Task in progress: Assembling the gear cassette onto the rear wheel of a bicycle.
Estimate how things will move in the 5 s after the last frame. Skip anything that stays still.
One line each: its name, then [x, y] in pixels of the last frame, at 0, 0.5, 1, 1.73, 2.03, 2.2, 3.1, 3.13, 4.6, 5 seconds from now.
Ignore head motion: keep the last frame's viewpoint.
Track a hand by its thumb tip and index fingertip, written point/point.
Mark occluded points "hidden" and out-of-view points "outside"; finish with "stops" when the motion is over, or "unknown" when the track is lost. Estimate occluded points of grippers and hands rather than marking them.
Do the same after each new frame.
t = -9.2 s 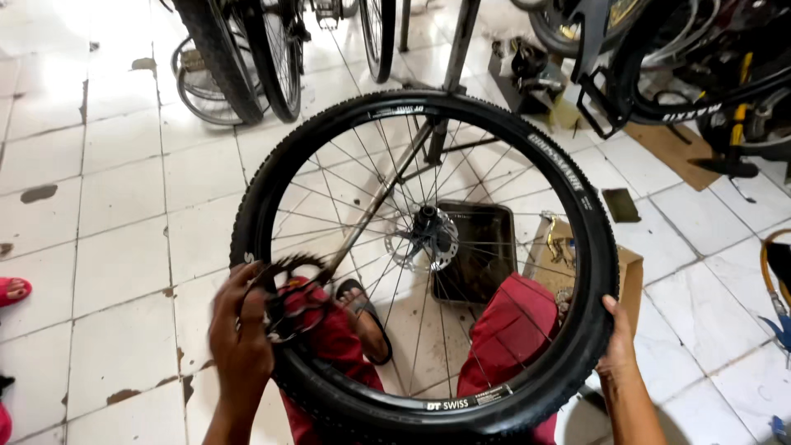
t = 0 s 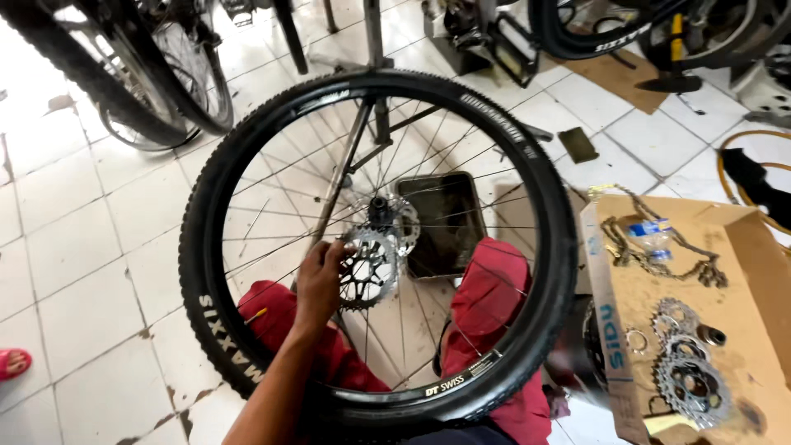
black bicycle rear wheel: [378, 235] [378, 235] [378, 235] [378, 235] [376, 220] stops
large silver cassette sprocket cluster: [363, 267] [371, 268] [369, 272] [428, 192] [445, 184] [443, 191] [447, 181] stops
left hand: [341, 240]/[348, 254] [354, 242]/[357, 261] [340, 245]/[350, 264] [355, 221]/[352, 198] [382, 219]/[380, 193] [391, 219]/[383, 197] [390, 217]/[379, 193] [391, 217]/[380, 192] [386, 214]/[378, 192] [382, 214]/[379, 194]

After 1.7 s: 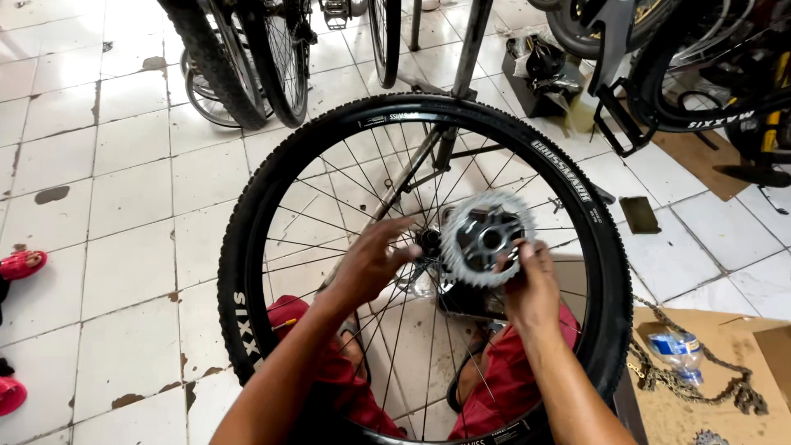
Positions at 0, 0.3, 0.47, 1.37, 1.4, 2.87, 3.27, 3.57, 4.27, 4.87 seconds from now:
large silver cassette sprocket cluster: [489, 239] [508, 234] [504, 240] [510, 231] stops
left hand: [413, 253]/[414, 227] [435, 254]/[440, 227] [444, 256]/[441, 231] [443, 253]/[438, 226] [445, 253]/[438, 225] [441, 249]/[436, 225] [437, 248]/[438, 227] [444, 249]/[437, 224] [436, 249]/[437, 227] [438, 248]/[438, 226]
right hand: [524, 247]/[519, 248] [545, 250]/[542, 250] [542, 253]/[540, 253] [547, 247]/[540, 243] stops

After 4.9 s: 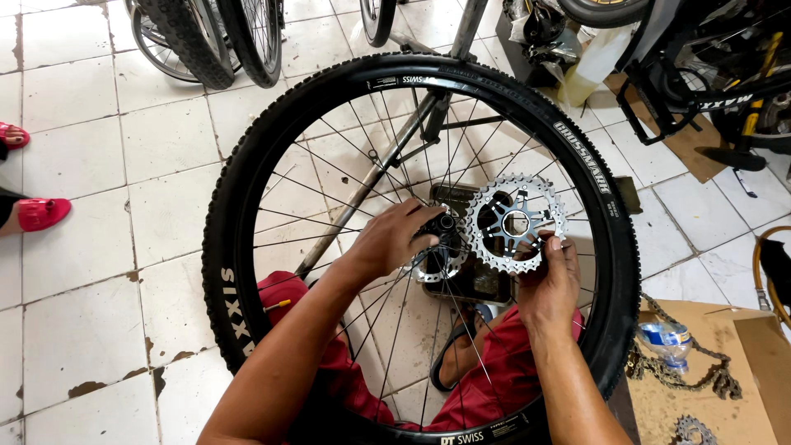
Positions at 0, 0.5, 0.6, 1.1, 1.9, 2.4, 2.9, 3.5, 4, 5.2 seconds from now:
large silver cassette sprocket cluster: [515, 222] [512, 223] [512, 224] [507, 228] [427, 187] [369, 145] [373, 146] [374, 149] [376, 154] [377, 155]
left hand: [439, 239]/[439, 214] [443, 242]/[435, 214] [443, 241]/[437, 211] [443, 240]/[437, 213] [378, 171]/[386, 175] [316, 152]/[327, 152] [320, 150]/[331, 150] [320, 154]/[332, 154] [325, 157]/[335, 159] [327, 158]/[336, 158]
right hand: [555, 240]/[546, 237] [553, 239]/[543, 236] [553, 240]/[543, 236] [550, 240]/[543, 237] [496, 217]/[482, 212] [430, 239]/[435, 210] [442, 239]/[437, 212] [425, 228]/[444, 207] [452, 232]/[453, 205] [441, 233]/[453, 209]

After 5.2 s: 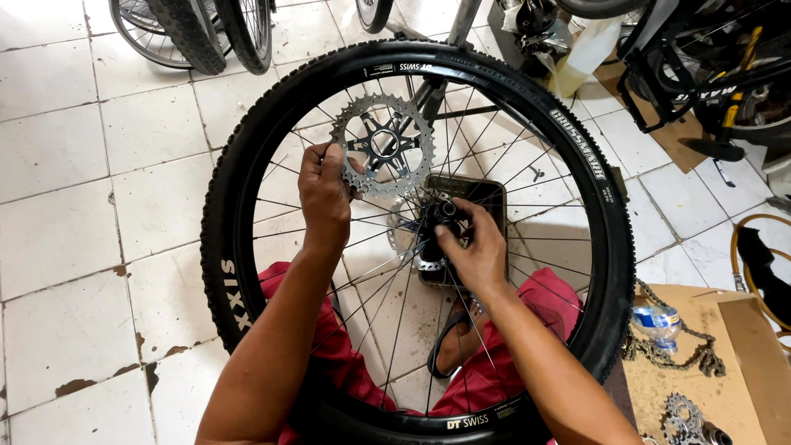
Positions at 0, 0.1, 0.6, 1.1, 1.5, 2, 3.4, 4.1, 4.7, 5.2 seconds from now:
large silver cassette sprocket cluster: [383, 145] [384, 144] [385, 143] [385, 145] [404, 152] [445, 192] [461, 203] [459, 235] [457, 223] [454, 220]
left hand: [333, 147]/[341, 148] [333, 147]/[341, 148] [333, 147]/[342, 147] [335, 147]/[344, 148] [350, 148]/[360, 150] [398, 173]/[404, 178] [417, 188]/[420, 191] [440, 210]/[443, 206] [434, 211]/[431, 210] [435, 227]/[431, 220]
right hand: [446, 223]/[457, 199] [437, 221]/[456, 196] [455, 221]/[458, 196] [444, 221]/[452, 195] [446, 221]/[454, 195] [441, 228]/[451, 208] [498, 206]/[498, 208] [498, 209]/[487, 203] [478, 219]/[486, 205] [478, 221]/[487, 198]

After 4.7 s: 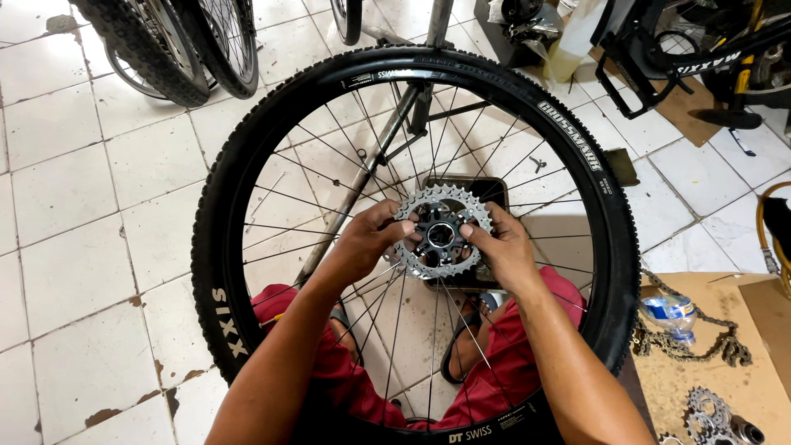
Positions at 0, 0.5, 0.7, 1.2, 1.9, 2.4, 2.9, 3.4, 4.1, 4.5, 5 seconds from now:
black bicycle rear wheel: [418, 242] [418, 242] [418, 242] [418, 242] [418, 242] [418, 242] [418, 242] [418, 242] [404, 223] [404, 222] [412, 232]
large silver cassette sprocket cluster: [440, 232] [437, 230] [436, 229] [431, 222] [433, 221] [431, 220] [430, 218] [425, 226] [441, 221] stops
left hand: [414, 223]/[412, 221] [415, 240]/[413, 232] [413, 239]/[408, 236] [402, 229]/[398, 223] [405, 228]/[400, 221] [407, 221]/[399, 213] [409, 216]/[403, 212] [403, 217]/[397, 194] [430, 230]/[419, 205] [428, 228]/[417, 205] [438, 228]/[426, 199]
right hand: [460, 227]/[469, 211] [462, 228]/[470, 203] [462, 228]/[469, 197] [452, 226]/[461, 193] [467, 220]/[471, 191] [473, 216]/[472, 190] [469, 212]/[468, 189] [477, 211]/[477, 195] [688, 338]/[680, 333] outside outside

